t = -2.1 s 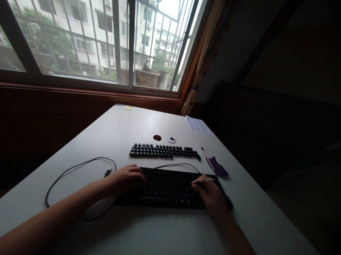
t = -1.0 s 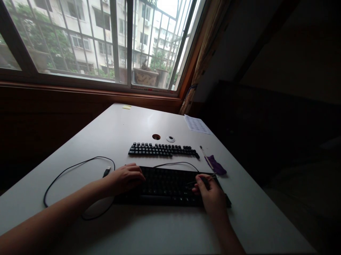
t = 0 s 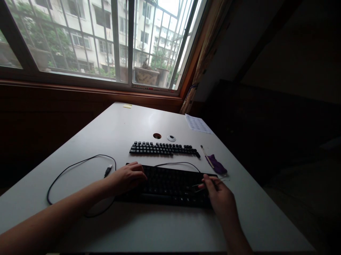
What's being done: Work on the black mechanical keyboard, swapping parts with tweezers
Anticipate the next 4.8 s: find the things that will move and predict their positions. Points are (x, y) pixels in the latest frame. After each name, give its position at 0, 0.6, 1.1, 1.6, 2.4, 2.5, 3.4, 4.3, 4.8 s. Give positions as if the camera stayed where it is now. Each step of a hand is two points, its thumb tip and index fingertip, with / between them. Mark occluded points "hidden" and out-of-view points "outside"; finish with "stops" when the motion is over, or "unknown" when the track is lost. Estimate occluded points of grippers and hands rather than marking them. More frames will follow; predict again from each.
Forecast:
metal keycap puller with black grip: (208, 183) (208, 185) (203, 184) (201, 180) (205, 181) (202, 181) (191, 180) (205, 180) (209, 185)
left hand: (144, 180)/(147, 181) (144, 179)/(147, 181) (144, 179)/(147, 181) (143, 180)/(147, 181) (143, 180)/(147, 182) (143, 180)/(147, 182) (142, 180)/(147, 182) (142, 180)/(147, 181) (169, 184)/(171, 185)
right hand: (203, 176)/(202, 181) (211, 176)/(204, 182) (206, 175)/(198, 181) (197, 173)/(192, 181) (204, 175)/(199, 176) (203, 178)/(200, 178) (186, 185)/(184, 186) (200, 179)/(201, 176) (206, 176)/(204, 182)

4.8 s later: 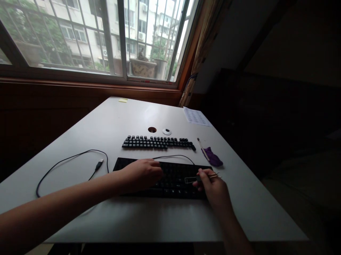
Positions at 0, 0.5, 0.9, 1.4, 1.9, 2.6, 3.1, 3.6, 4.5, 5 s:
metal keycap puller with black grip: (202, 178) (198, 176) (197, 174) (189, 171) (190, 175) (197, 175) (196, 178) (192, 175) (190, 169) (191, 162)
left hand: (160, 177)/(162, 178) (177, 185)/(181, 178) (177, 181)/(178, 178) (176, 176)/(175, 176) (175, 178)/(176, 177) (177, 182)/(180, 177) (177, 180)/(179, 176) (176, 180)/(177, 178) (177, 179)/(175, 178) (177, 165)/(175, 166)
right hand: (199, 169)/(197, 175) (191, 170)/(193, 176) (186, 169)/(187, 176) (181, 169)/(183, 175) (182, 170)/(183, 177) (189, 169)/(188, 178) (187, 171)/(184, 177) (179, 172)/(184, 179) (177, 175)/(182, 177) (180, 164)/(180, 164)

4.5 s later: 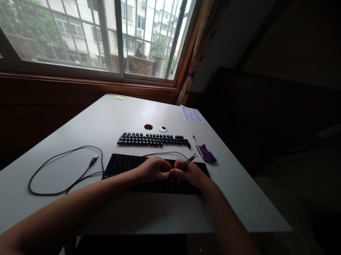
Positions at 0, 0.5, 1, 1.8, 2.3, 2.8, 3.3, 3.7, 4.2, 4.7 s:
metal keycap puller with black grip: (183, 165) (185, 158) (179, 158) hidden hidden hidden hidden hidden hidden hidden
wide black keycap: hidden (170, 161) (165, 155) (169, 159) (164, 150) (162, 146) (164, 150) (166, 152) (171, 144) (168, 147)
left hand: (171, 175)/(169, 174) (171, 161)/(169, 162) (168, 159)/(166, 157) (170, 163)/(168, 161) (167, 154)/(165, 151) (164, 148)/(162, 146) (166, 152)/(162, 148) (167, 155)/(163, 151) (163, 160)/(164, 159) (164, 168)/(167, 167)
right hand: (171, 171)/(176, 173) (174, 160)/(174, 161) (186, 155)/(192, 148) (174, 163)/(171, 165) (172, 161)/(170, 165) (173, 161)/(172, 165) (177, 157)/(179, 152) (171, 155)/(170, 152) (176, 146)/(174, 145) (173, 147)/(171, 147)

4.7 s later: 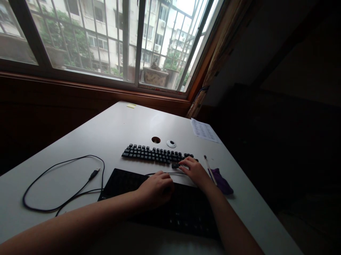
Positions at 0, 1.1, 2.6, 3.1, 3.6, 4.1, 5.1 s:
metal keycap puller with black grip: hidden hidden hidden hidden (190, 189) (211, 199) (224, 205)
left hand: (169, 192)/(172, 192) (170, 193)/(172, 193) (173, 188)/(175, 186) (175, 189)/(174, 190) (171, 185)/(172, 186) (177, 203)/(181, 202) (178, 223)/(188, 218)
right hand: (180, 167)/(179, 165) (179, 171)/(173, 165) (189, 180)/(181, 177) (178, 190)/(172, 191) (199, 193)/(199, 192) (210, 199)/(206, 198) (214, 209)/(213, 208)

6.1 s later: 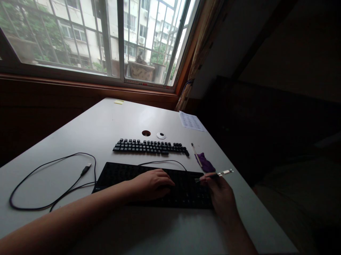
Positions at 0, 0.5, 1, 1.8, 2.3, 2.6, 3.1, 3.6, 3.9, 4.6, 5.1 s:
metal keycap puller with black grip: (214, 176) (186, 178) (186, 178) (184, 185) hidden hidden hidden hidden hidden (206, 169) (209, 176)
small black keycap: hidden hidden hidden (170, 180) (172, 173) (175, 155) (172, 155) stops
left hand: (170, 192)/(177, 188) (170, 185)/(173, 178) (170, 193)/(172, 183) (168, 181)/(169, 172) (168, 178)/(171, 171) (170, 180)/(171, 180) (169, 182)/(171, 182) (169, 183)/(171, 182) (169, 183)/(171, 183) (169, 193)/(174, 191) (169, 209)/(179, 200)
right hand: (206, 177)/(205, 177) (178, 180)/(176, 181) (180, 180)/(179, 181) (175, 185)/(173, 179) (176, 174)/(174, 169) (177, 157)/(175, 155) (175, 156)/(173, 151) (176, 157)/(172, 154) (175, 156)/(171, 153) (207, 170)/(204, 169) (207, 181)/(205, 181)

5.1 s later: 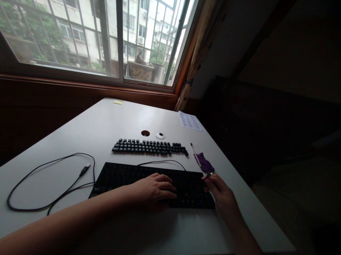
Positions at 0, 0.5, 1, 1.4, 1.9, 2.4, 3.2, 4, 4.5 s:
metal keycap puller with black grip: (208, 176) (214, 182) (220, 180) (201, 182) (187, 177) (185, 176) (186, 177) (193, 178) (194, 176)
small black keycap: hidden hidden hidden hidden hidden hidden (170, 184) (168, 181) (168, 173)
left hand: (168, 209)/(179, 200) (167, 209)/(179, 199) (168, 208)/(179, 199) (169, 189)/(175, 181) (169, 191)/(174, 185) (166, 188)/(173, 186) (170, 186)/(172, 183) (168, 183)/(167, 176) (167, 175)/(166, 168)
right hand: (206, 181)/(204, 180) (207, 185)/(207, 185) (214, 182)/(214, 182) (197, 182)/(195, 181) (182, 178)/(180, 179) (181, 178)/(179, 179) (182, 177)/(180, 178) (192, 176)/(194, 177) (182, 178)/(185, 172)

